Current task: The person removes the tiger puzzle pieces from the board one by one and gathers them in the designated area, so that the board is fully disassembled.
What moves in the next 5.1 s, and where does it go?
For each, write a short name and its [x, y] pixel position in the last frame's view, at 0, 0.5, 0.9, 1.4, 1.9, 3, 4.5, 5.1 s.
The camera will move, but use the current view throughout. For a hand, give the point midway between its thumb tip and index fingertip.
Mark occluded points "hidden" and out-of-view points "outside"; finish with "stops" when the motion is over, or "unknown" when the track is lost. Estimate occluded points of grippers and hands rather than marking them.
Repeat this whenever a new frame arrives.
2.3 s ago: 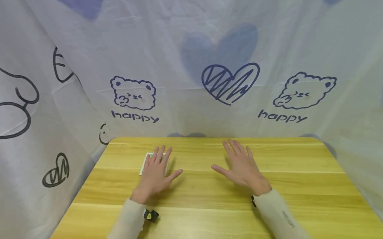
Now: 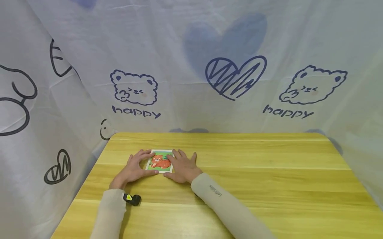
white tiger puzzle board: [160, 161] [173, 165] [189, 168] [211, 177] [223, 186] [226, 192] stops
left hand: [157, 160] [169, 164] [182, 167] [202, 175] [214, 183] [221, 193] [224, 200] [224, 200]
right hand: [165, 162] [178, 165] [194, 168] [214, 178] [227, 186] [230, 192] [230, 183] [230, 183]

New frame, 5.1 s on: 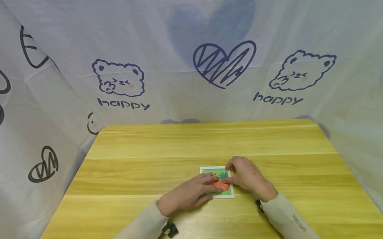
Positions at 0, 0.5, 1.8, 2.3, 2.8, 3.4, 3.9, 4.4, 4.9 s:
green puzzle piece with teal leaves: [224, 174] [225, 174] [237, 167] [244, 170] [243, 169] hidden hidden hidden hidden
orange and teal puzzle piece: [226, 183] [226, 183] [226, 183] [226, 183] [226, 183] [226, 183] [225, 181] [226, 181] [242, 168]
right hand: [222, 173] [222, 173] [235, 164] [241, 167] [240, 166] [226, 176] [224, 180] [225, 178] [242, 165]

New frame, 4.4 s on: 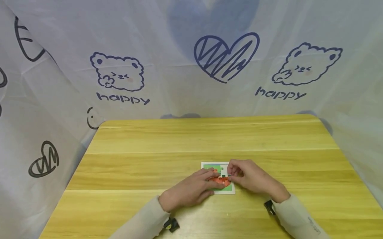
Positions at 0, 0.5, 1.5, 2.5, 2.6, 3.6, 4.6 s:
orange and teal puzzle piece: [226, 177] [243, 164] [254, 164] hidden hidden [256, 164] [256, 164]
orange and green corner puzzle piece: [227, 186] [227, 186] [227, 186] [227, 186] [227, 186] [226, 183] [234, 173]
right hand: [226, 174] [243, 161] [251, 160] [234, 167] [227, 173] [222, 180] [231, 167]

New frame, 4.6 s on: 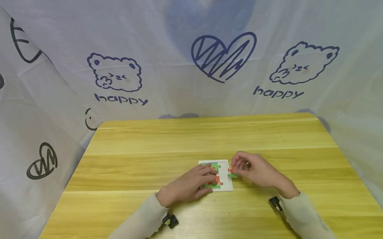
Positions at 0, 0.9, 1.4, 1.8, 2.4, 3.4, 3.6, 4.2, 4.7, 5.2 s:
orange and green corner puzzle piece: [232, 173] [266, 160] [265, 161] [266, 161] hidden [265, 161] stops
green puzzle piece with orange tab: [215, 166] [215, 166] [215, 166] [215, 166] [215, 166] [214, 166] [215, 166] [215, 166] [225, 160] [242, 172]
right hand: [230, 167] [259, 154] [259, 155] [259, 159] [241, 161] [213, 164] [214, 164] [215, 163] [226, 159] [241, 168]

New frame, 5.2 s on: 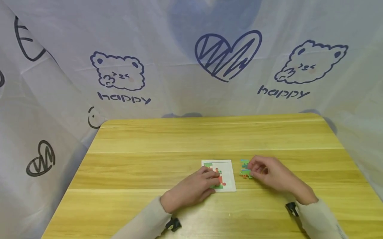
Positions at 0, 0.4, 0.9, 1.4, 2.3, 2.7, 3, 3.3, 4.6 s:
green puzzle piece with orange tab: [246, 173] [252, 179] stops
orange tiger face puzzle piece: [220, 175] [220, 175] [220, 175] [220, 175] [218, 176] [218, 175] [217, 175] [219, 175] [254, 173]
right hand: [245, 169] [249, 173] [245, 176] [240, 172] [215, 172] [216, 172] [216, 171] [217, 171] [252, 169]

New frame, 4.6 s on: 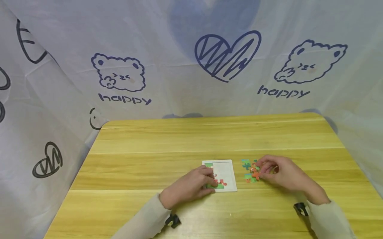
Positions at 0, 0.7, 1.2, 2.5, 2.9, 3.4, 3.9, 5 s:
orange tiger face puzzle piece: [255, 173] [264, 175] [265, 176] hidden [263, 176] stops
orange and green edge puzzle piece: [220, 185] [220, 185] [220, 185] [220, 185] [220, 185] [218, 185] [218, 185] [270, 171]
right hand: [253, 169] [261, 172] [262, 172] [230, 173] [217, 181] [217, 181] [219, 180] [266, 165]

